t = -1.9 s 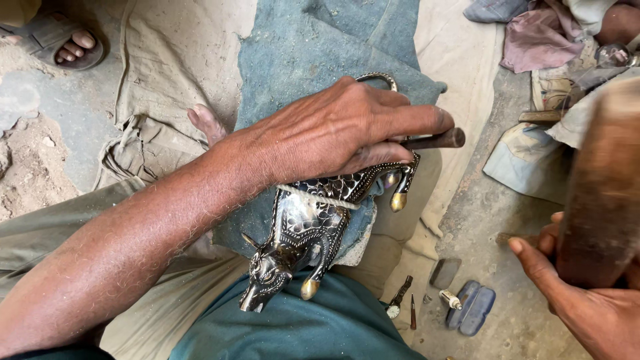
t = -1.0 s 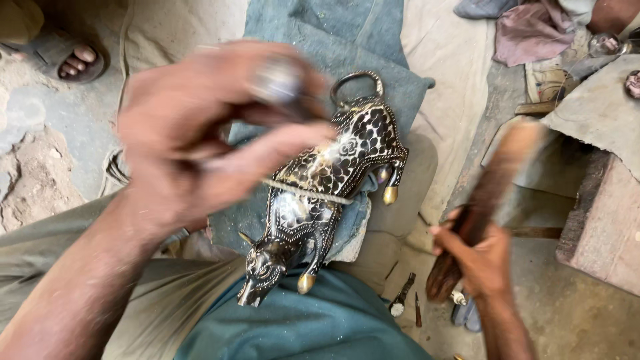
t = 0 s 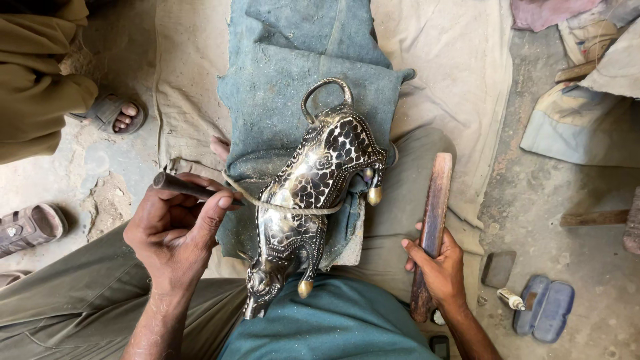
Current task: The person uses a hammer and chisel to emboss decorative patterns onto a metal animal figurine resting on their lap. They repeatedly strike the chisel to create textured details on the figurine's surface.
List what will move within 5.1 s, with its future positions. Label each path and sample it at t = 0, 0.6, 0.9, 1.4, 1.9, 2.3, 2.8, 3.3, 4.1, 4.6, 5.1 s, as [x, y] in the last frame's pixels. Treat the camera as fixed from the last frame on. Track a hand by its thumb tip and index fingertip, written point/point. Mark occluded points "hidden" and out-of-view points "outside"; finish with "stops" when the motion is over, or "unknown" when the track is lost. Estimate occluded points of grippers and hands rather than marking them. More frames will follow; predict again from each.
black and gold metal bull figurine: [310, 190] [310, 190] [310, 190] [310, 190] [300, 188] [305, 192] [310, 192] [308, 193] [324, 196] [305, 205] [305, 205]
dark metal chisel: [195, 189] [238, 182] [239, 195] [242, 191] [255, 187] [269, 246] [268, 237] [234, 223] [334, 106] [350, 98] [339, 95]
flat wooden mallet stick: [431, 236] [436, 229] [436, 235] [403, 250] hidden hidden hidden hidden hidden [487, 193] [593, 112]
thin off-white rope loop: [285, 208] [286, 196] [288, 197] [286, 193] [283, 190] [282, 244] [280, 240] [262, 212] stops
left hand: [222, 195]/[207, 187] [251, 193]/[239, 172] [255, 212]/[254, 192] [255, 214]/[256, 196] [267, 210]/[267, 187] [269, 259]/[274, 235] [259, 255]/[263, 225] [244, 238]/[231, 211] [337, 137]/[337, 97] [354, 130]/[351, 89] [349, 128]/[339, 74]
right hand: [406, 242]/[416, 227] [409, 239]/[421, 223] [411, 242]/[423, 227] [395, 262]/[414, 222] [320, 266]/[316, 267] [328, 262]/[323, 259] [330, 262]/[331, 259] [330, 266]/[331, 263] [380, 150]/[380, 139] [470, 207]/[471, 186] [523, 185]/[553, 132]

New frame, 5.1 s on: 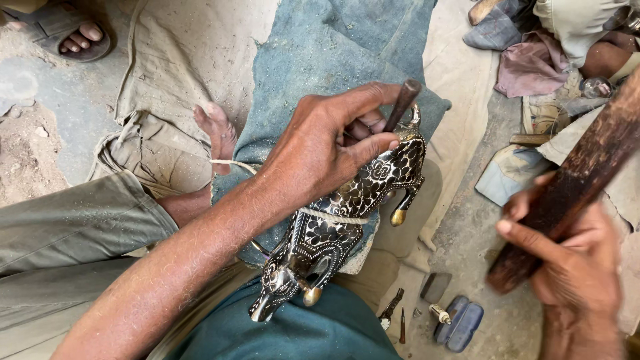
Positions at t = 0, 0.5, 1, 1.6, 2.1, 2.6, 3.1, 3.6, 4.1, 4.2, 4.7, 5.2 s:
dark metal chisel: [398, 110] [410, 126] [406, 98] [422, 98] [420, 98] [418, 96] [415, 93] [415, 95] [415, 105] [416, 106] [416, 100] [417, 100]
flat wooden mallet stick: [575, 185] [610, 82] [625, 70] [630, 38] [632, 41] [634, 44] [635, 46] [612, 58] [553, 80] [562, 75] [613, 52] outside
left hand: [397, 144]/[405, 90] [398, 153]/[415, 102] [401, 129]/[410, 76] [417, 130]/[421, 76] [418, 131]/[424, 72] [414, 130]/[417, 77] [413, 130]/[415, 78] [413, 130]/[414, 77] [415, 137]/[417, 89] [415, 137]/[417, 86] [414, 133]/[418, 82] [415, 133]/[422, 81]
right hand: [506, 228]/[539, 191] [580, 201]/[606, 195] [582, 179]/[606, 169] [586, 158]/[613, 143] [589, 138]/[615, 118] [593, 122]/[618, 98] [594, 116]/[619, 89] [598, 111]/[623, 81] [601, 120]/[625, 87] [603, 124]/[627, 90] [609, 120]/[631, 83] [614, 131]/[634, 93]

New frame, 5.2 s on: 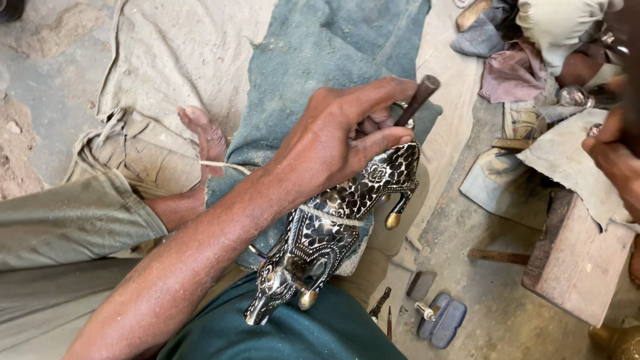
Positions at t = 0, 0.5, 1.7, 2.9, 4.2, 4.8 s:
dark metal chisel: [412, 106] [414, 114] [415, 117] [420, 117] [398, 111] [404, 123]
flat wooden mallet stick: [632, 85] [592, 82] [582, 82] [561, 115] [617, 253] [557, 110]
left hand: [409, 138]/[417, 88] [414, 142]/[422, 97] [414, 146]/[424, 93] [419, 143]/[425, 96] [395, 144]/[405, 94] [401, 149]/[411, 99]
right hand: [590, 139]/[609, 104] [588, 144]/[606, 112] [580, 161]/[600, 137] [577, 170]/[597, 148] [581, 202]/[601, 217] [600, 186]/[596, 187]

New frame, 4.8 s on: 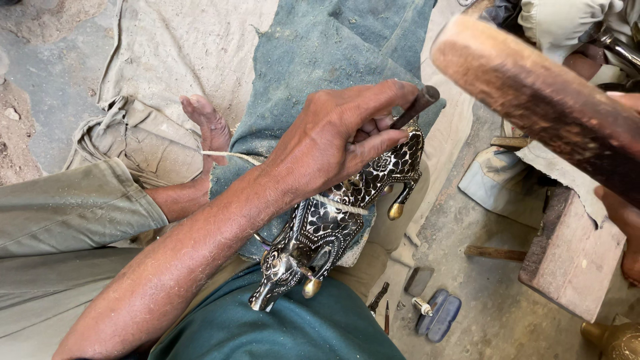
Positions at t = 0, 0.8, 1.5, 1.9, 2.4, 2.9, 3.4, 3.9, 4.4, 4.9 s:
dark metal chisel: [409, 113] [403, 108] [408, 106] [412, 99] [415, 108] [415, 105] [414, 104] [397, 85] [387, 110] [392, 104]
flat wooden mallet stick: [555, 108] [574, 87] [583, 147] [616, 198] [609, 77] [560, 112] [553, 112] [544, 112] [536, 183] [559, 219]
left hand: [405, 139]/[417, 89] [403, 136]/[413, 86] [401, 137]/[409, 90] [407, 131]/[420, 79] [412, 134]/[421, 85] [412, 132]/[422, 85] [411, 133]/[423, 85] [400, 114]/[403, 58] [384, 139]/[392, 100] [395, 135]/[391, 96]
right hand: [596, 183]/[592, 184] [563, 136]/[565, 128] [540, 101]/[540, 99] [576, 150]/[577, 135] [588, 192]/[590, 181] [576, 183]/[583, 174] [558, 162]/[570, 152] [526, 144]/[541, 134] [494, 201]/[521, 166] [552, 185]/[574, 195]

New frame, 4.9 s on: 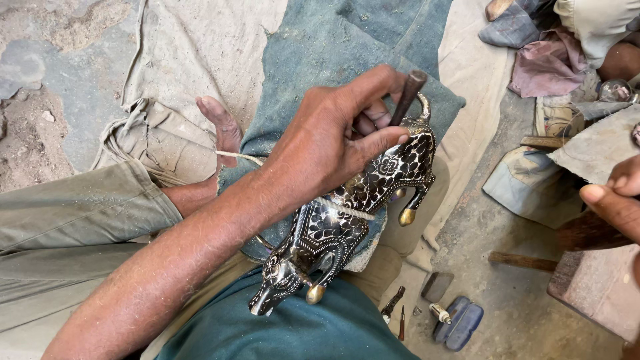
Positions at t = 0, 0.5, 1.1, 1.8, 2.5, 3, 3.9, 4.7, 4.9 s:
dark metal chisel: [403, 104] [411, 106] [407, 108] [407, 109] [412, 111] [411, 102] [412, 109] stops
flat wooden mallet stick: [600, 228] [556, 80] [628, 77] [617, 55] [616, 72] outside [566, 102] [610, 202] [621, 227]
left hand: [406, 137]/[402, 96] [408, 137]/[415, 84] [410, 139]/[406, 97] [411, 140]/[407, 98] [408, 141]/[412, 96] [411, 135]/[409, 93] [413, 137]/[413, 96] [418, 140]/[424, 93] [414, 145]/[416, 100]
right hand: [592, 190]/[618, 201] [601, 153]/[621, 161] [558, 109]/[575, 111] [564, 106]/[576, 98] [544, 114]/[549, 94] [605, 139]/[607, 156] [601, 138]/[616, 151] [605, 176]/[625, 186] [599, 183]/[620, 191]

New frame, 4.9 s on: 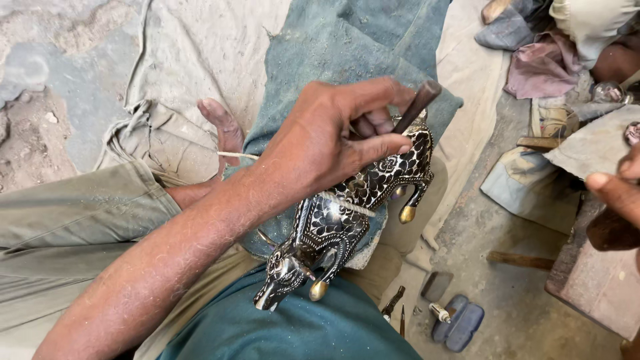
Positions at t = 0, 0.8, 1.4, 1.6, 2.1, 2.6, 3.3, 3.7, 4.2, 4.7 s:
dark metal chisel: [412, 112] [427, 133] [433, 139] [434, 137] [435, 138] [434, 136] [433, 131] [427, 126] [429, 127] [433, 129]
flat wooden mallet stick: [616, 226] [578, 125] [583, 132] [531, 148] [578, 210] [593, 190] [595, 199] [529, 134] [604, 175] [601, 197]
left hand: [412, 145]/[413, 102] [412, 163]/[434, 114] [412, 168]/[435, 124] [419, 168]/[444, 120] [418, 163]/[444, 118] [416, 164]/[440, 121] [417, 158]/[441, 114] [411, 157]/[428, 112] [415, 157]/[432, 110] [420, 156]/[439, 108]
right hand: [594, 183]/[615, 192] [560, 197]/[558, 179] [538, 199]/[547, 200] [541, 199]/[553, 184] [553, 193]/[576, 159] [549, 198]/[571, 175] [555, 190]/[576, 167] [548, 177]/[560, 154] [559, 178]/[570, 180] [558, 184]/[575, 185]

